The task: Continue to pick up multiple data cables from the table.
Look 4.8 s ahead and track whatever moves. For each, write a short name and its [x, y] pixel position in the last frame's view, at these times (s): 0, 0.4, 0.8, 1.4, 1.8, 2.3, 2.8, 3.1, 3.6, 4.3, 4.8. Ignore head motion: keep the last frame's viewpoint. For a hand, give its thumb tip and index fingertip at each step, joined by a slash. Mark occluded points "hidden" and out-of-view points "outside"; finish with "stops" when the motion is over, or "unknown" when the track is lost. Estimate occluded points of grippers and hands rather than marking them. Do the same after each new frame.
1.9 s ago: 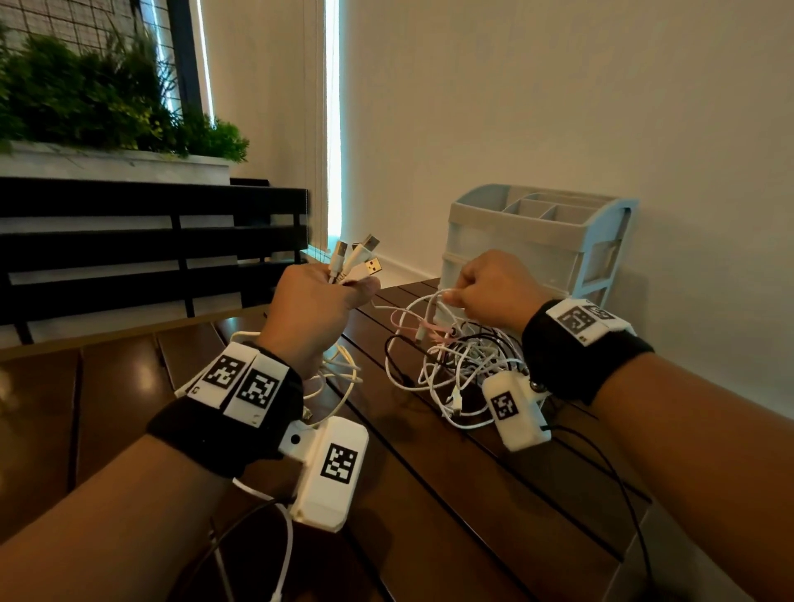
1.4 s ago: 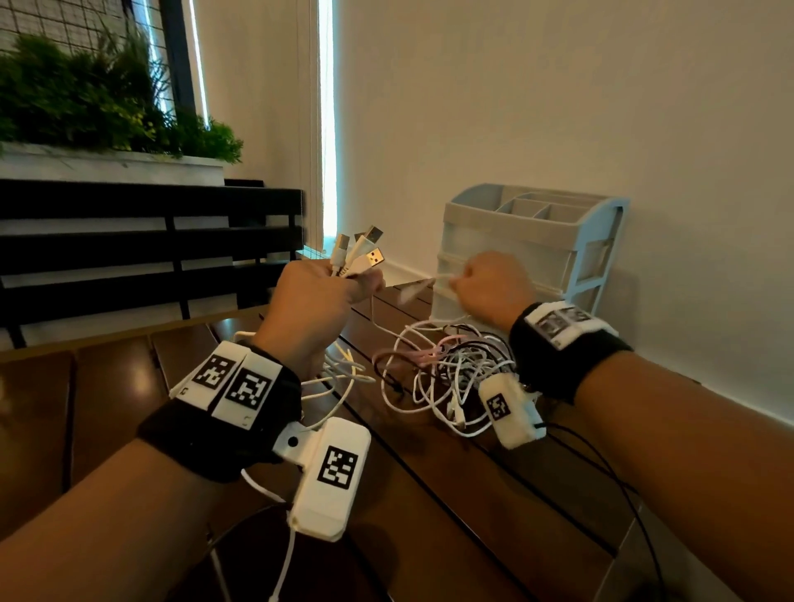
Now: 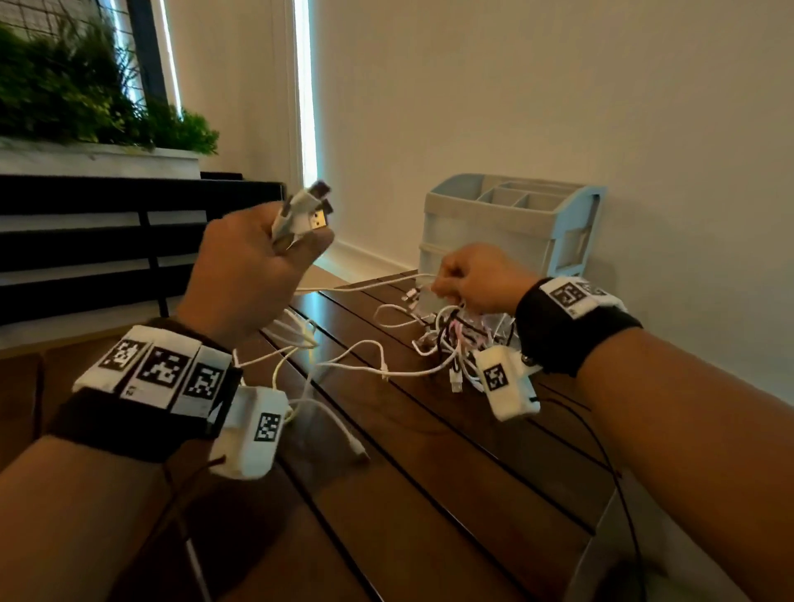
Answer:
bunch of white USB cables: [298, 218] [332, 230] [257, 196] [380, 297] [292, 231] [282, 241] [286, 239] [283, 237] [292, 246] [291, 219] [385, 312]
tangle of white, pink and black cables: [453, 338] [443, 373] [461, 342] [443, 376] [451, 333] [472, 353] [450, 343] [450, 343] [450, 343] [463, 343] [435, 374]
black USB cable: hidden hidden hidden hidden hidden [401, 396] [401, 396] [396, 400] [389, 407] [381, 415] [361, 403]
left hand: [324, 222]/[300, 255] [332, 236]/[336, 262] [267, 196]/[253, 220] [383, 305]/[383, 318] [279, 236]/[277, 253] [268, 245]/[264, 261] [264, 246]/[266, 250] [260, 242]/[266, 243] [271, 250]/[273, 257] [282, 224]/[283, 234] [377, 319]/[382, 321]
right hand: [431, 287]/[442, 299] [425, 286]/[427, 288] [440, 265]/[447, 270] [392, 298]/[396, 304] [453, 280]/[451, 284] [461, 290]/[475, 295] [377, 348]/[370, 343] [396, 400]/[389, 396] [404, 324]/[400, 305] [450, 288]/[458, 289] [400, 338]/[399, 330]

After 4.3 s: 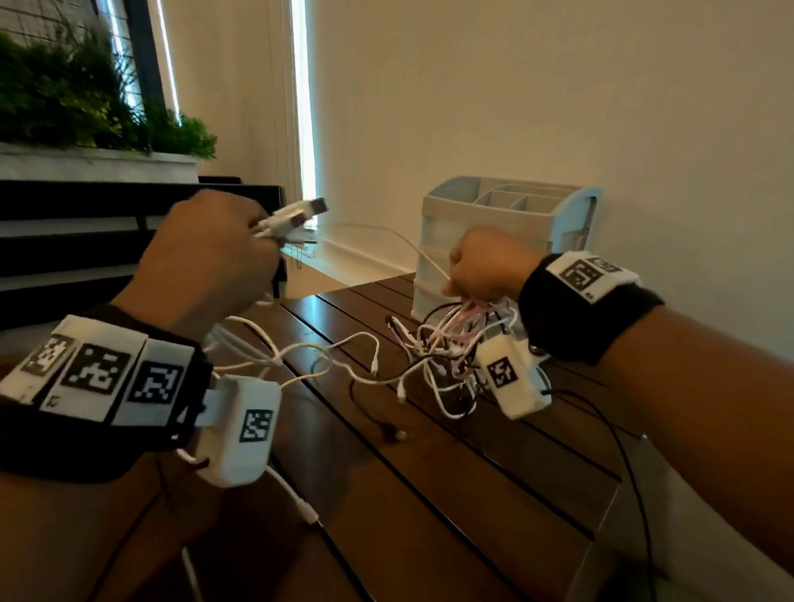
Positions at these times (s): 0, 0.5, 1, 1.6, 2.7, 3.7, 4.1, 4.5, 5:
bunch of white USB cables: [285, 223] [381, 316] [322, 277] [305, 239] [360, 302] [343, 258] [366, 304] [304, 261] [219, 241]
tangle of white, pink and black cables: [457, 348] [428, 380] [435, 343] [446, 351] [437, 380] [438, 360] [425, 381] [458, 364] [428, 383]
black USB cable: [377, 420] [358, 408] [341, 398] [360, 391] hidden hidden hidden hidden [390, 402]
left hand: [276, 229]/[277, 238] [373, 323]/[378, 326] [317, 285]/[314, 291] [311, 249]/[308, 258] [352, 305]/[353, 320] [336, 265]/[339, 269] [360, 307]/[351, 326] [289, 267]/[284, 274] [207, 259]/[186, 259]
right hand: [446, 291]/[454, 292] [396, 342]/[395, 334] [467, 328]/[479, 328] [438, 313]/[450, 316] [401, 321]/[421, 328] [407, 273]/[420, 271] [396, 319]/[407, 316] [443, 295]/[451, 302] [393, 391]/[387, 388]

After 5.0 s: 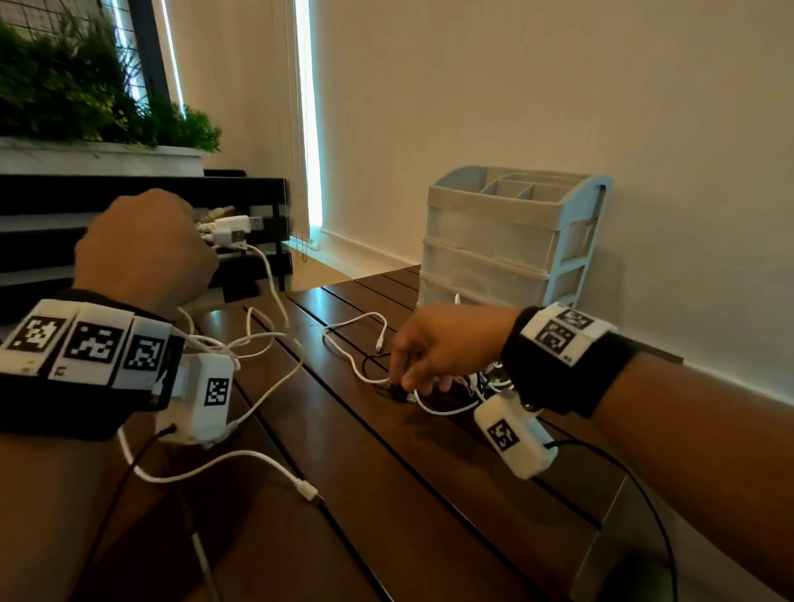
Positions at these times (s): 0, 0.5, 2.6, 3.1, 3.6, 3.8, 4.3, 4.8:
bunch of white USB cables: [226, 231] [224, 219] [205, 158] [146, 126] [177, 120] [251, 182] [284, 220] [296, 218]
tangle of white, pink and black cables: [474, 382] [474, 382] [474, 382] [474, 382] [474, 382] [474, 382] [474, 382] [436, 362]
black USB cable: [397, 392] [377, 366] [243, 133] [174, 80] [226, 111] [290, 182] [322, 221] [336, 218]
left hand: [214, 249]/[194, 249] [221, 237]/[198, 250] [250, 147]/[258, 191] [184, 85]/[200, 168] [210, 127]/[173, 187] [263, 191]/[248, 230] [286, 224]/[275, 253] [309, 220]/[299, 259]
right hand: [400, 381]/[394, 378] [383, 363]/[391, 356] [433, 325]/[439, 324] [426, 329]/[440, 331] [443, 340]/[449, 325] [378, 346]/[378, 342] [390, 343]/[386, 334] [386, 289]/[392, 290]

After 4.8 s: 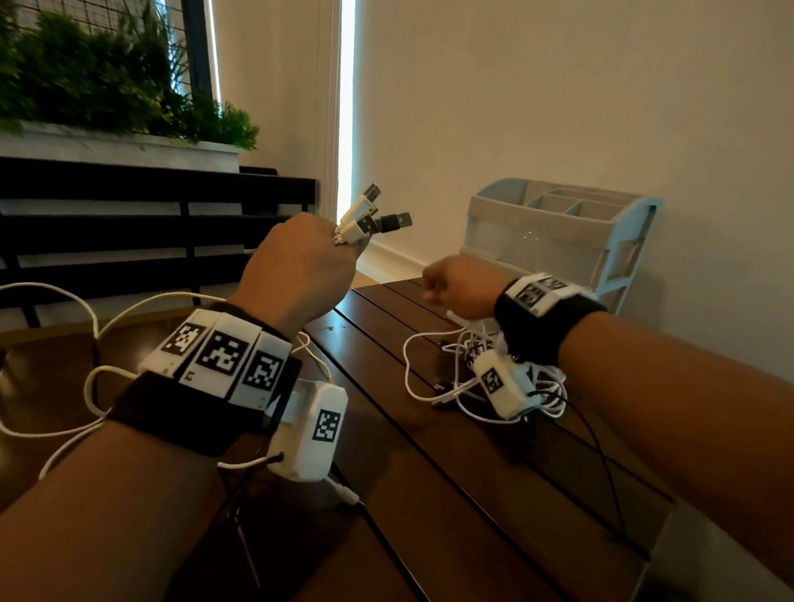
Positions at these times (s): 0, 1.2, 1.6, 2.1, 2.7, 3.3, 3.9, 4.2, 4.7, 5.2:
bunch of white USB cables: [356, 221] [417, 262] [423, 268] [383, 225] [284, 133] [393, 263] [307, 213] [299, 224] [411, 238] [388, 248]
tangle of white, pink and black cables: [484, 375] [542, 375] [542, 375] [542, 375] [542, 375] [542, 375] [543, 343] [514, 355] [504, 372] [491, 374]
black USB cable: [390, 223] [446, 248] [443, 253] [407, 206] [331, 143] [422, 296] [341, 247] [329, 254] [442, 292] [409, 293]
left hand: [369, 224]/[354, 262] [438, 268]/[428, 314] [447, 280]/[436, 321] [408, 222]/[403, 277] [334, 149]/[314, 191] [395, 273]/[384, 292] [306, 238]/[300, 246] [293, 239]/[285, 251] [429, 277]/[412, 247] [398, 267]/[375, 278]
right hand: [428, 297]/[433, 298] [455, 251]/[453, 231] [447, 239]/[434, 228] [412, 311]/[412, 325] [447, 318]/[449, 331] [440, 325]/[448, 329] [518, 252]/[525, 261] [493, 253]/[498, 265] [430, 277]/[430, 278] [463, 275]/[470, 282]

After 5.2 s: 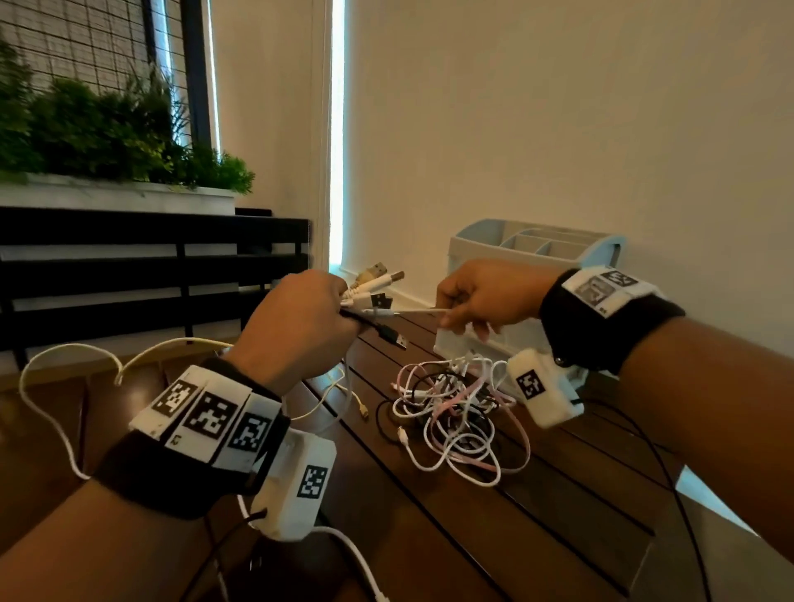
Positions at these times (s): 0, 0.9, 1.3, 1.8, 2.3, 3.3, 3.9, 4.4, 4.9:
bunch of white USB cables: [367, 293] [325, 257] [329, 252] [318, 266] [275, 223] [289, 241] [281, 217] [303, 239] [324, 263]
tangle of white, pink and black cables: [454, 412] [483, 381] [486, 390] [467, 422] stops
black USB cable: [387, 334] [357, 299] [359, 298] [349, 309] [322, 262] [327, 259] [321, 233] [339, 249] [358, 275]
left hand: [376, 310]/[355, 321] [345, 274]/[325, 287] [340, 274]/[323, 286] [326, 288]/[319, 283] [300, 253]/[275, 204] [296, 251]/[294, 274] [291, 225]/[286, 253] [317, 252]/[306, 279] [334, 270]/[330, 292]
right hand: [439, 315]/[446, 321] [501, 232]/[503, 243] [503, 192]/[511, 205] [455, 254]/[466, 267] [461, 208]/[477, 209] [324, 382]/[302, 372] [357, 314]/[371, 331] [286, 408]/[302, 405] [337, 382]/[322, 388]

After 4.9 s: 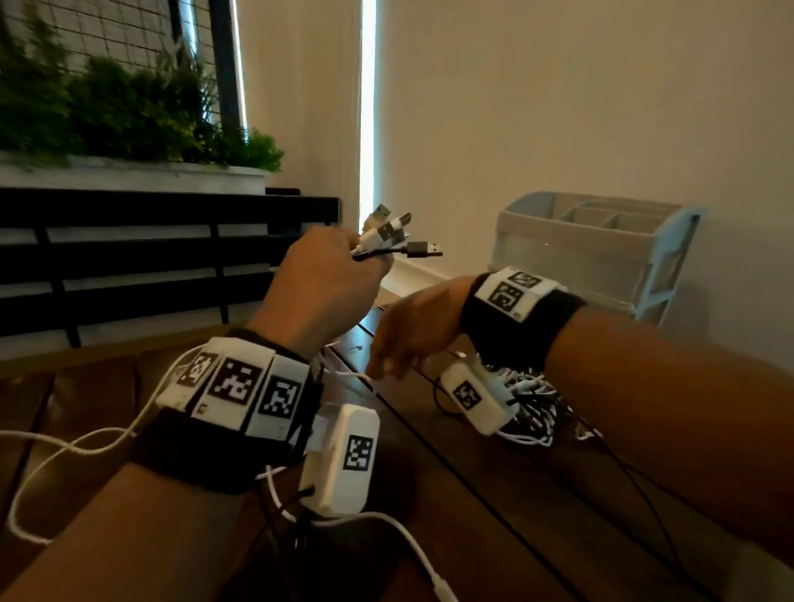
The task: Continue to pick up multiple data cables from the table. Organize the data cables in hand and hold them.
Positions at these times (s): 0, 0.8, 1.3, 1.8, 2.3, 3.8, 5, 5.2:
bunch of white USB cables: [380, 236] [457, 259] [476, 288] [473, 308] [453, 294] [442, 223] [432, 214] [492, 240]
tangle of white, pink and black cables: [531, 407] [531, 407] [531, 407] [531, 407] [531, 407] [565, 390] stops
black USB cable: [417, 249] [478, 271] [502, 290] [514, 298] [481, 291] [468, 226] [439, 229] [506, 249]
left hand: [391, 243]/[386, 268] [464, 277]/[454, 306] [502, 317]/[483, 320] [512, 304]/[526, 332] [485, 287]/[491, 321] [469, 237]/[469, 260] [438, 236]/[440, 231] [523, 252]/[519, 269]
right hand: [389, 364]/[372, 370] [540, 370]/[540, 376] [556, 326]/[552, 321] [520, 332]/[528, 333] [511, 364]/[517, 354] [552, 277]/[559, 285] [536, 263]/[534, 270] [499, 276]/[501, 283]

